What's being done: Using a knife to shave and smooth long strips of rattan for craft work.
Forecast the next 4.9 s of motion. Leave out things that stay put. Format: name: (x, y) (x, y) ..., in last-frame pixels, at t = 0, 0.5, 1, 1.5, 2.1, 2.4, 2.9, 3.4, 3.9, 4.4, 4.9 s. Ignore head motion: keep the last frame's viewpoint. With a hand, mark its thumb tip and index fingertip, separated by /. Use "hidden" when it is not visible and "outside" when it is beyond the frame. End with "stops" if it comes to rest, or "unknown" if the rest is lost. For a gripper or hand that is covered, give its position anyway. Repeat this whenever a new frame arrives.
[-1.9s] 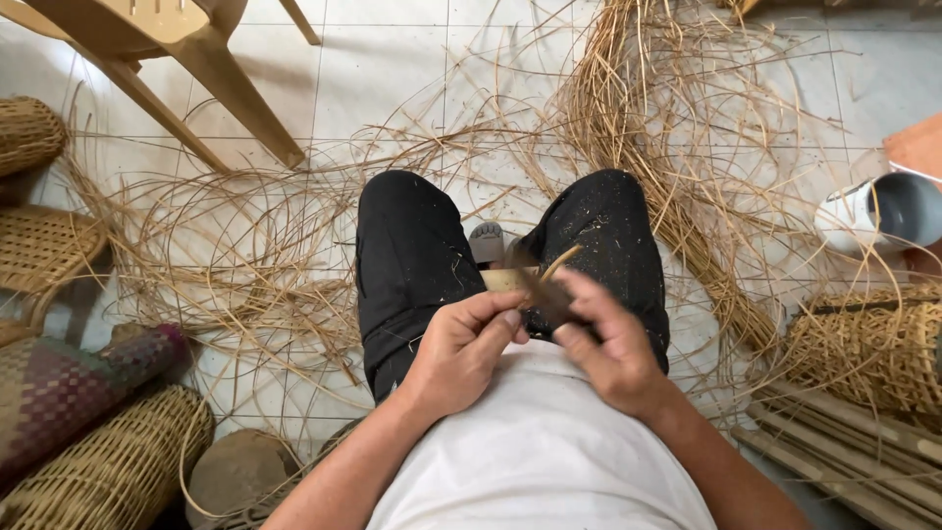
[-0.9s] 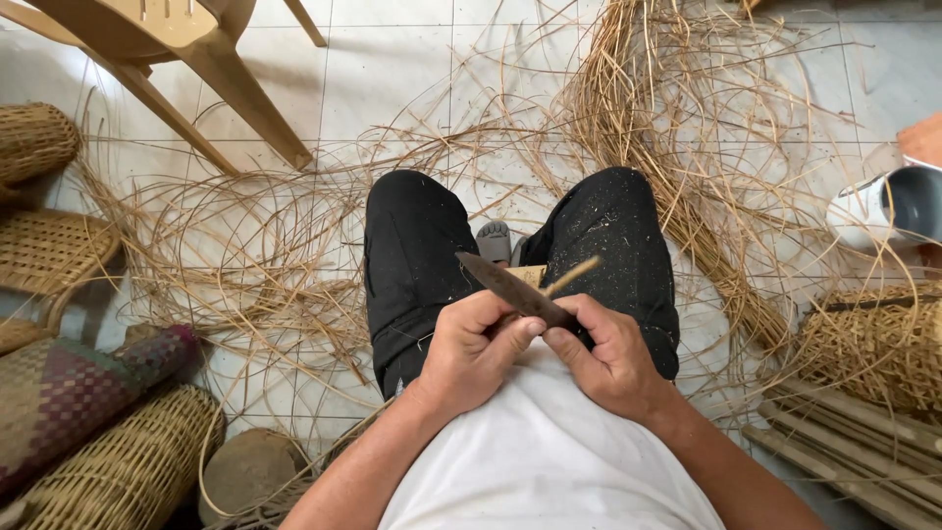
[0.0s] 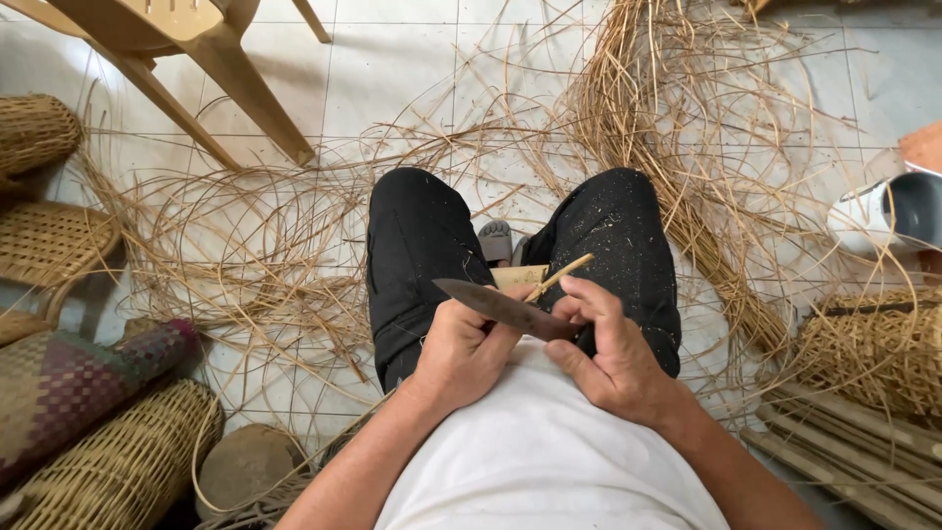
knife with black handle: (524, 315) (710, 266) (550, 307) (569, 313) (538, 315) (534, 321) (601, 293) (545, 315) (527, 318) stops
long rattan strip: (542, 287) (531, 306) (567, 297) (548, 309) (563, 305) (559, 309) (536, 301) (559, 306) (555, 312) stops
left hand: (527, 313)/(545, 321) (509, 328)/(531, 312) (534, 327)/(552, 326) (533, 328)/(549, 324) (532, 334)/(557, 332) (536, 353)/(556, 336) (522, 319)/(530, 309) (538, 324)/(552, 317) (533, 351)/(558, 340) (542, 342)/(551, 334) (545, 347)/(560, 332)
right hand: (553, 342)/(564, 277) (674, 266)/(684, 217) (577, 343)/(567, 274) (593, 348)/(572, 282) (566, 353)/(562, 289) (558, 357)/(554, 296) (606, 329)/(593, 263) (568, 353)/(550, 291) (556, 354)/(544, 290) (545, 348)/(546, 279) (550, 349)/(565, 256)

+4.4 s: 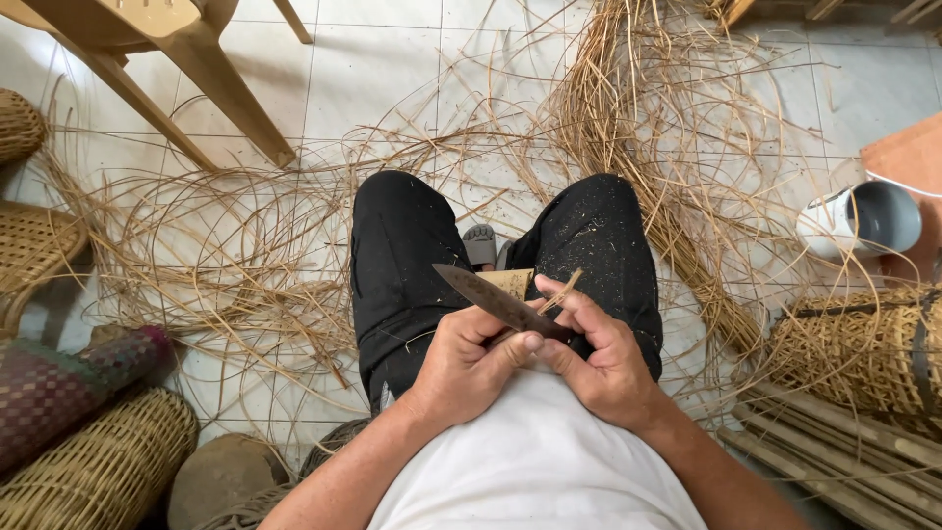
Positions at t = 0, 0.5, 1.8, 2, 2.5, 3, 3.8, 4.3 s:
knife with black handle: (515, 312) (516, 317) (525, 314) (516, 325) (525, 324) (633, 261) (695, 272) (643, 291)
long rattan strip: (546, 306) (545, 309) (544, 302) (545, 311) (542, 315) (519, 310) (598, 306) (591, 318)
left hand: (537, 343)/(546, 334) (542, 348)/(556, 332) (528, 330)/(548, 320) (526, 342)/(555, 319) (543, 350)/(555, 343) (522, 323)/(529, 301) (586, 315)/(595, 295) (579, 321)/(575, 319)
right hand: (539, 348)/(540, 279) (544, 349)/(559, 256) (554, 353)/(563, 260) (552, 357)/(558, 263) (553, 356)/(547, 274) (627, 283)/(611, 232) (639, 300)/(637, 300) (619, 321)/(624, 321)

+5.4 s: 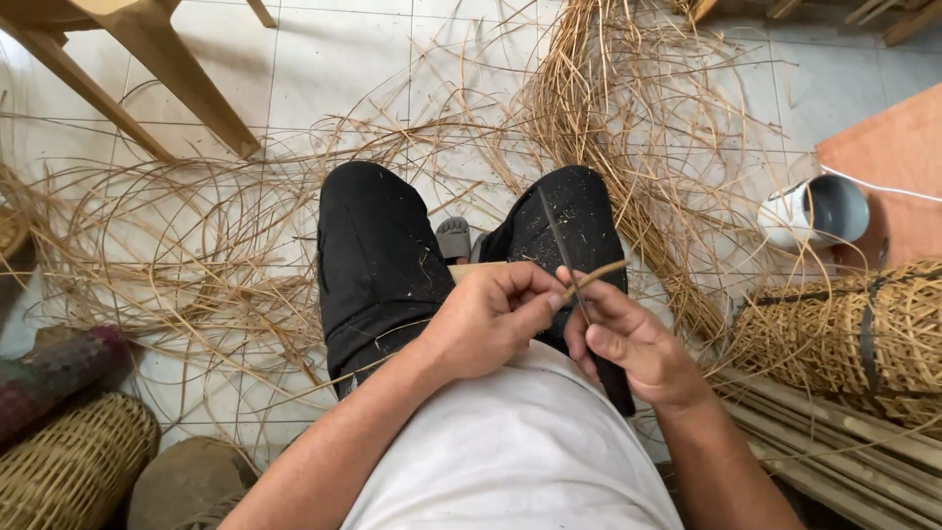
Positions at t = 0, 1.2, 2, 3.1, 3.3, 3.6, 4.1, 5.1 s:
knife with black handle: (580, 297) (578, 310) (639, 296) (610, 317) (640, 305) (660, 294) (568, 324) (699, 280)
long rattan strip: (568, 291) (554, 301) (550, 296) (553, 301) (552, 295) (554, 300) (575, 291) (547, 284)
left hand: (547, 305)/(560, 306) (534, 308)/(540, 316) (541, 305)/(538, 304) (533, 314)/(541, 316) (533, 310)/(539, 317) (534, 311)/(540, 320) (536, 312)/(540, 320) (527, 303)/(531, 309)
right hand: (596, 336)/(568, 271) (597, 328)/(570, 264) (624, 300)/(605, 239) (612, 319)/(587, 259) (624, 307)/(602, 243) (644, 294)/(626, 228) (597, 337)/(574, 274) (703, 261)/(676, 208)

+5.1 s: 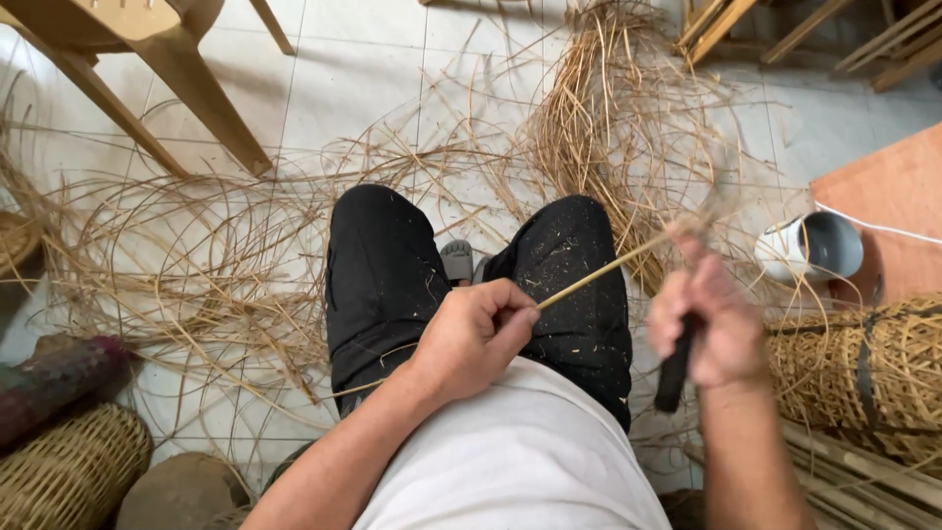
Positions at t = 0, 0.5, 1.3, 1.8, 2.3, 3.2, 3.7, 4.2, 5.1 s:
knife with black handle: (692, 302) (568, 311) (590, 340) (644, 317) (627, 315) (620, 320) (537, 327) stops
left hand: (526, 322)/(529, 327) (527, 318)/(536, 321) (528, 321)/(523, 321) (525, 326)/(528, 332) (526, 325)/(529, 330) (522, 328)/(527, 330) (521, 309)/(535, 313) (524, 323)/(540, 337) (556, 338)/(552, 345)
right hand: (695, 284)/(668, 232) (585, 331)/(566, 280) (600, 324)/(573, 273) (643, 288)/(634, 227) (608, 312)/(593, 257) (614, 312)/(592, 261) (553, 336)/(536, 273) (541, 346)/(529, 281) (539, 349)/(528, 275)

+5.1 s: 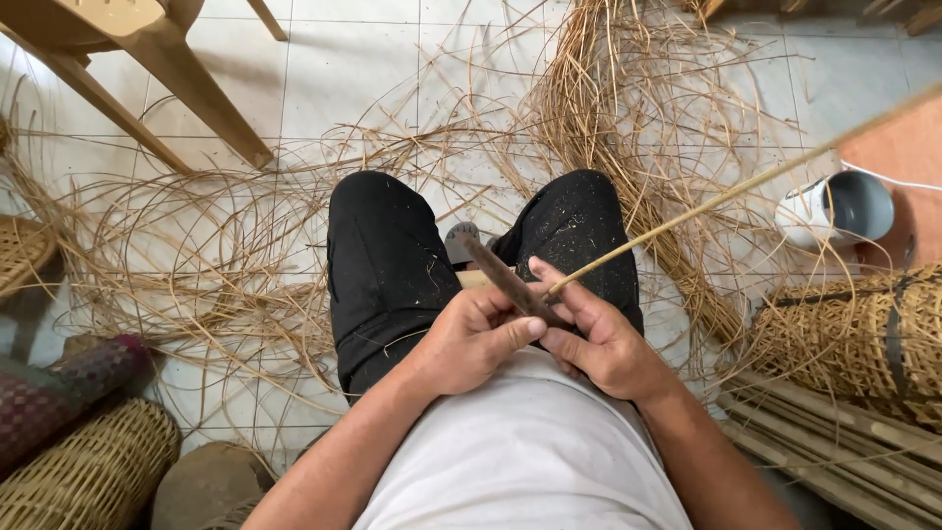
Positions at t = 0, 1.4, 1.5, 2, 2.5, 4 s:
knife with black handle: (536, 306) (545, 297) (542, 298) (536, 292) (637, 261) (657, 298)
long rattan strip: (559, 286) (559, 283) (560, 288) (553, 282) (534, 281) (541, 301)
left hand: (557, 323)/(554, 330) (554, 319)/(559, 312) (553, 325)/(560, 318) (548, 312)/(544, 327) (520, 303)/(539, 280) (518, 323)/(539, 324)
right hand: (543, 334)/(529, 260) (558, 330)/(554, 254) (557, 335)/(550, 257) (550, 326)/(556, 251) (623, 266)/(620, 234) (645, 277)/(632, 221)

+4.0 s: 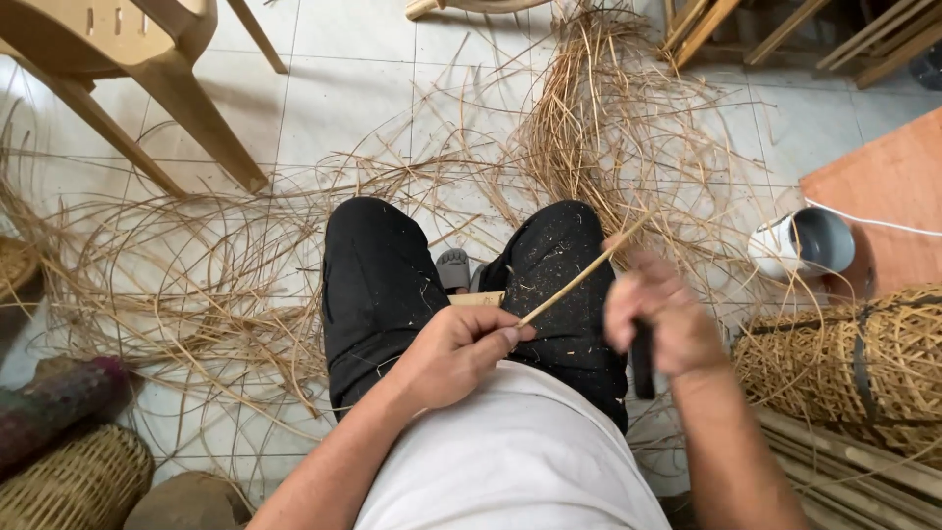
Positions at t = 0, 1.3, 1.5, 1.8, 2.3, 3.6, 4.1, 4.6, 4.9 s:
knife with black handle: (642, 312) (550, 330) (635, 298) (650, 306) (623, 331) (581, 331) (640, 293) (643, 295) (563, 325)
long rattan strip: (530, 317) (550, 306) (549, 308) (550, 306) (539, 312) (548, 309) (544, 310) (544, 304) (547, 295)
left hand: (508, 338)/(529, 339) (512, 334)/(519, 343) (512, 334)/(518, 347) (511, 336)/(516, 348) (522, 326)/(512, 330) (518, 334)/(519, 348) (521, 328)/(509, 333) (513, 329)/(522, 327) (514, 324)/(527, 321)
right hand: (630, 292)/(616, 238) (571, 340)/(545, 294) (622, 289)/(600, 237) (633, 294)/(614, 239) (606, 312)/(583, 259) (583, 329)/(557, 281) (629, 280)/(606, 236) (642, 274)/(623, 234) (564, 335)/(544, 283)

